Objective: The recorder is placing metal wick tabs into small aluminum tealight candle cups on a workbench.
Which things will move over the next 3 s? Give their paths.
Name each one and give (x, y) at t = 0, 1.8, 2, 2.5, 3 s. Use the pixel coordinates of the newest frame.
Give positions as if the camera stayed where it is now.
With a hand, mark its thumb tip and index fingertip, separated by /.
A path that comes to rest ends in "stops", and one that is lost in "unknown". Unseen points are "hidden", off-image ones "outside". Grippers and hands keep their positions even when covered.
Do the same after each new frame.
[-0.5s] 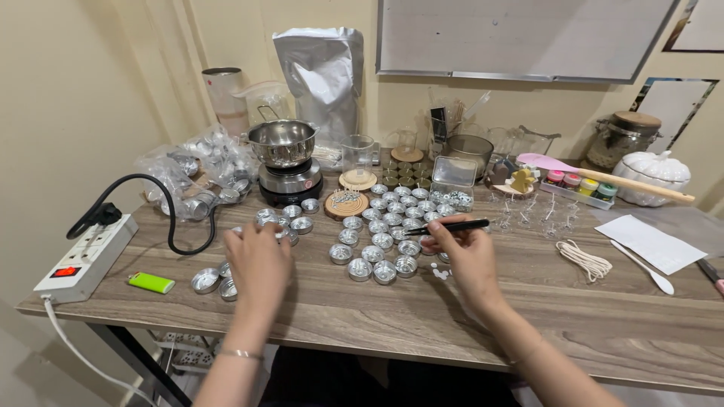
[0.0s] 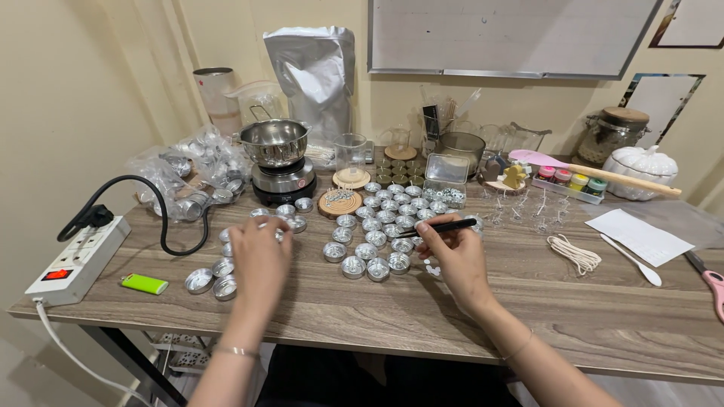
black tweezers: (438, 227) hidden hidden (549, 199) (424, 216)
aluminum tealight cup: hidden (340, 272) (335, 263) (327, 256) (337, 261)
left hand: (288, 237)/(280, 229) (352, 284)/(332, 264) (346, 274)/(328, 252) (335, 267)/(322, 245) (341, 273)/(330, 246)
right hand: (422, 227)/(423, 227) (722, 173)/(678, 177) (643, 155)/(612, 157) (548, 184)/(532, 184) (424, 210)/(406, 207)

